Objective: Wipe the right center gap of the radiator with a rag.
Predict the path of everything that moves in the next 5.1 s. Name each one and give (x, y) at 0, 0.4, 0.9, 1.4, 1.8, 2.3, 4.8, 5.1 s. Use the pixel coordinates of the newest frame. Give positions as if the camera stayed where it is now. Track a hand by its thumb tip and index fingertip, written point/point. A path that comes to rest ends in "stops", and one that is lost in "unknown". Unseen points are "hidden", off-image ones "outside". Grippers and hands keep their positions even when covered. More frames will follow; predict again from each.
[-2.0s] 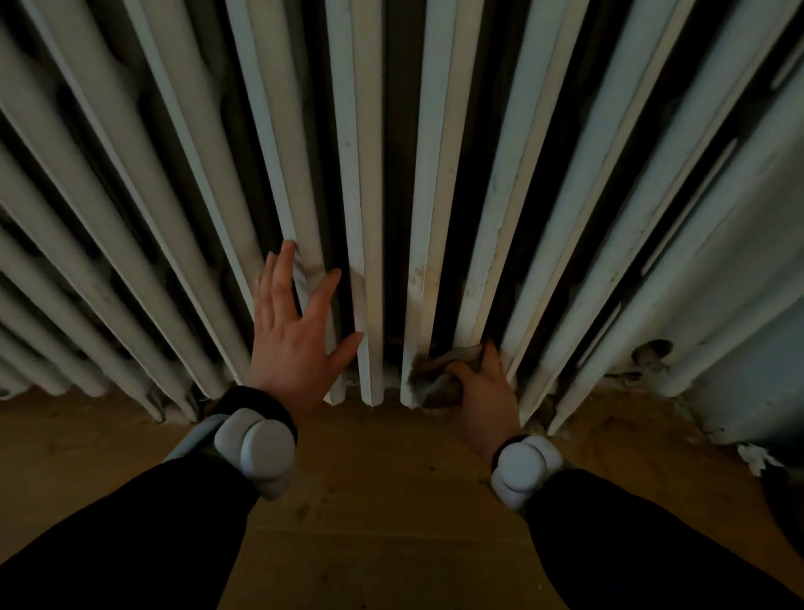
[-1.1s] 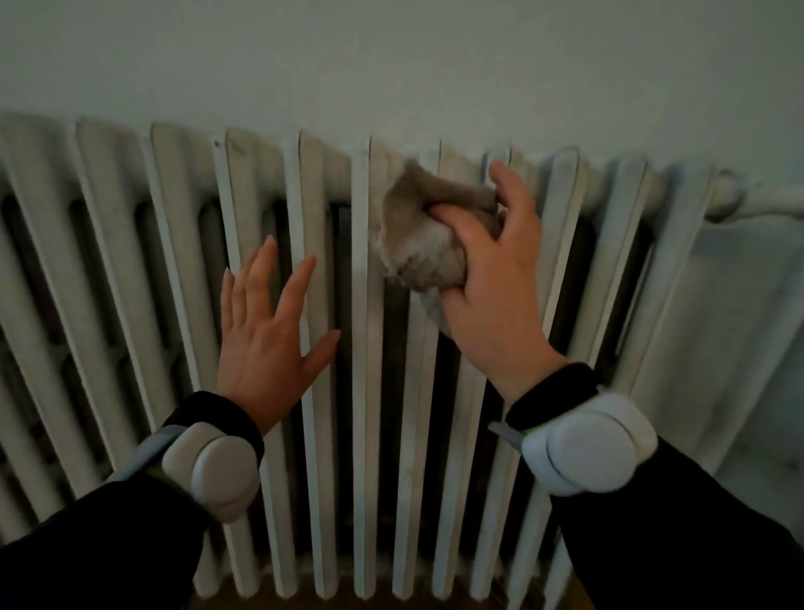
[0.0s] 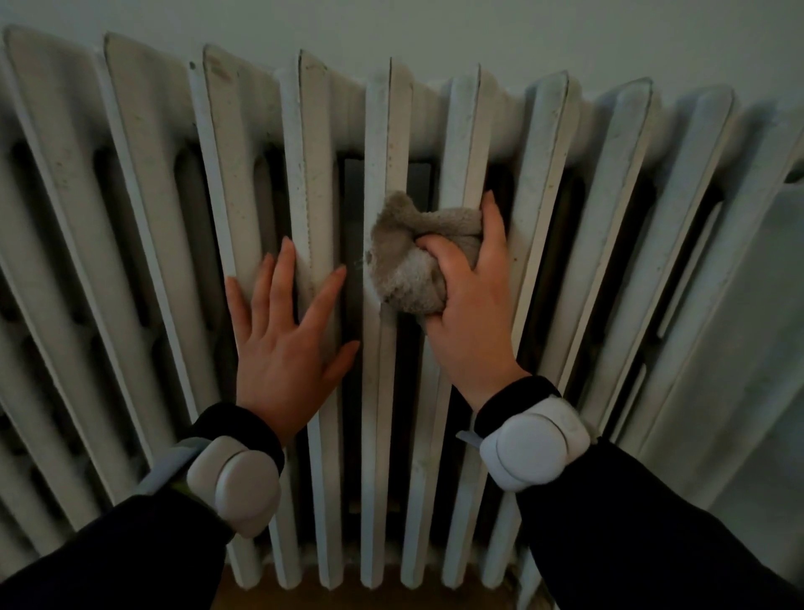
gray-brown rag: (416, 255) (410, 299) (429, 294) (408, 341) (406, 361) (403, 410) (397, 500) (394, 522)
left hand: (350, 336)/(333, 262) (347, 361)/(334, 289) (322, 367)/(312, 287) (330, 393)/(314, 311) (329, 401)/(314, 325) (329, 433)/(318, 355) (319, 513)/(305, 449) (320, 528)/(309, 461)
right hand: (410, 284)/(420, 242) (408, 324)/(414, 283) (433, 313)/(435, 262) (405, 365)/(407, 327) (402, 388)/(405, 348) (411, 429)/(416, 373) (403, 513)/(426, 450) (388, 518)/(408, 466)

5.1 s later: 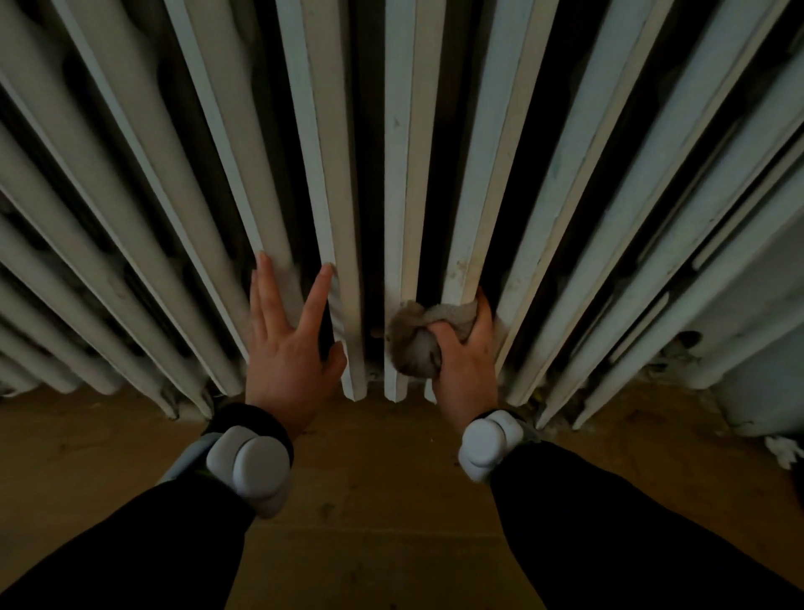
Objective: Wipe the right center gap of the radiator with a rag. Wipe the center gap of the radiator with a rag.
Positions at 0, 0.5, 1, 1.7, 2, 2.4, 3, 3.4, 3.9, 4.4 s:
gray-brown rag: (421, 337) (428, 315) (415, 380) (419, 414) (446, 358) outside outside outside outside outside
left hand: (338, 340)/(319, 264) (335, 367)/(318, 290) (339, 380)/(328, 307) (331, 354)/(313, 271) (323, 301)/(280, 192) (242, 50)/outside outside outside (251, 53)/outside (225, 44)/outside
right hand: (414, 334)/(439, 279) (426, 334)/(430, 298) (416, 378)/(429, 338) (434, 395)/(432, 389) (451, 339)/(434, 342) outside outside outside outside outside

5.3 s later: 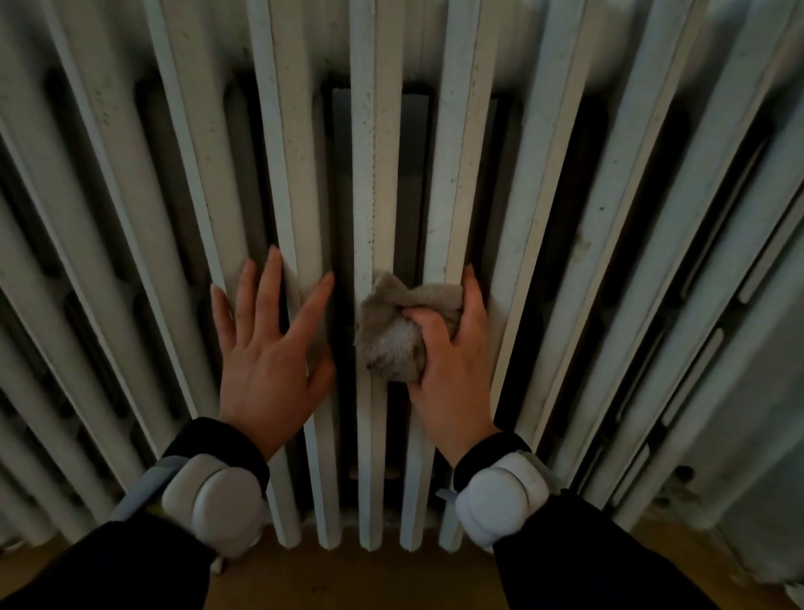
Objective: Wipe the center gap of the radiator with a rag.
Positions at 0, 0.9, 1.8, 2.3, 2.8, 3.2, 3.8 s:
gray-brown rag: (398, 326) (408, 271) (399, 391) (395, 424) (392, 363) (395, 379) (394, 439)
left hand: (329, 341)/(322, 270) (318, 390)/(311, 303) (337, 424)/(327, 362) (333, 455)/(328, 388) (319, 426)/(312, 353) (326, 448)/(317, 379) (333, 464)/(320, 398)
right hand: (392, 351)/(406, 306) (401, 296)/(414, 251) (396, 411)/(400, 372) (394, 441)/(398, 408) (395, 387)/(406, 334) (396, 403)/(399, 367) (396, 447)/(398, 418)

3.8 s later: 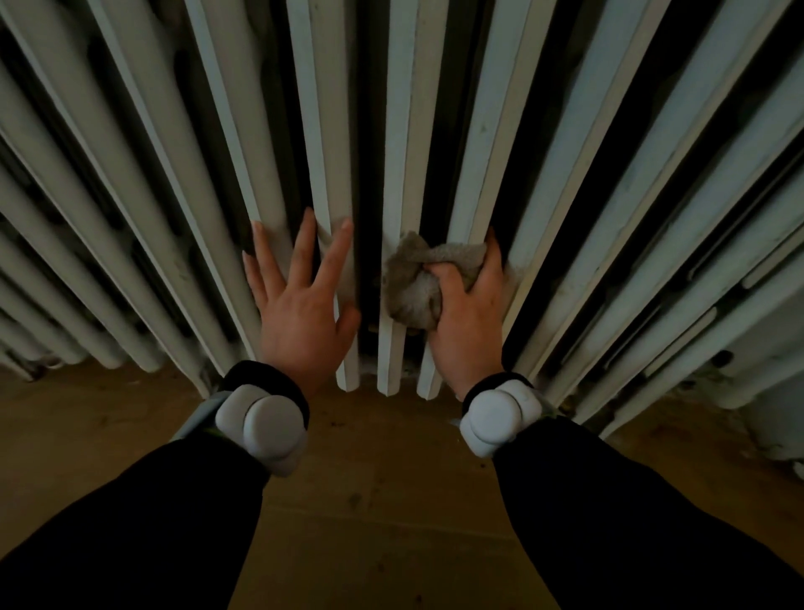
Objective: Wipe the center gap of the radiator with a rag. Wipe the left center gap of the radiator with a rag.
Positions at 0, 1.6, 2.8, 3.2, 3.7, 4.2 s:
gray-brown rag: (422, 280) (410, 359) (412, 332) outside outside outside
left hand: (353, 297)/(339, 218) (352, 358)/(347, 304) (313, 266)/(314, 214) (308, 12)/outside outside outside
right hand: (423, 289)/(428, 257) (410, 364)/(418, 325) (414, 322)/(407, 307) outside outside outside

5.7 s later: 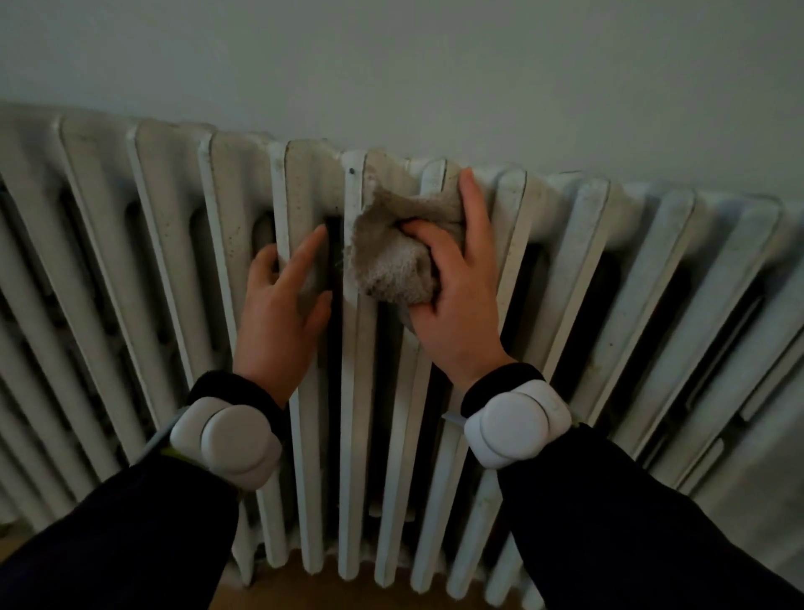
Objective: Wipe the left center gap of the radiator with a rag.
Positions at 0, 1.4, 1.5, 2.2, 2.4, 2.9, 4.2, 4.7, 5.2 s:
gray-brown rag: (396, 245) (405, 234) (406, 254) (398, 338) (393, 357) (388, 410) (384, 400) (384, 448) (383, 462)
left hand: (328, 294)/(317, 222) (312, 320)/(310, 254) (313, 336)/(313, 268) (307, 405)/(319, 348) (309, 412)/(321, 357) (312, 417)/(323, 367) (310, 423)/(292, 351) (314, 455)/(299, 385) (307, 475)/(300, 404)
right hand: (397, 268)/(406, 229) (407, 261)/(421, 212) (406, 277)/(419, 230) (394, 356)/(408, 317) (390, 372)/(409, 334) (388, 418)/(404, 391) (389, 395)/(380, 385) (392, 446)/(394, 433) (371, 476)/(394, 445)

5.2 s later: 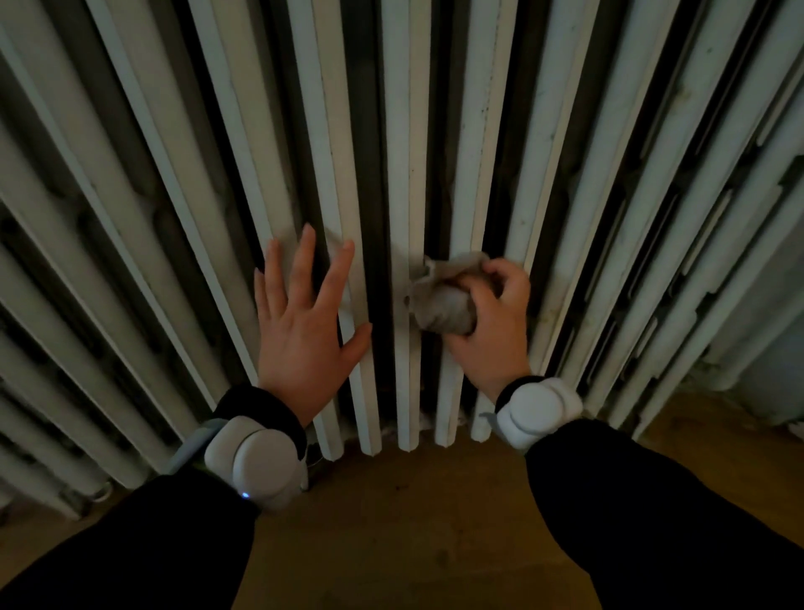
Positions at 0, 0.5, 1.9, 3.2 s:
gray-brown rag: (443, 296) (445, 241) (448, 272) (454, 344)
left hand: (367, 322)/(341, 237) (356, 336)/(324, 251) (347, 319)/(321, 244) (345, 359)/(323, 290)
right hand: (433, 314)/(451, 275) (444, 266)/(454, 220) (451, 298)/(440, 267) (454, 360)/(454, 332)

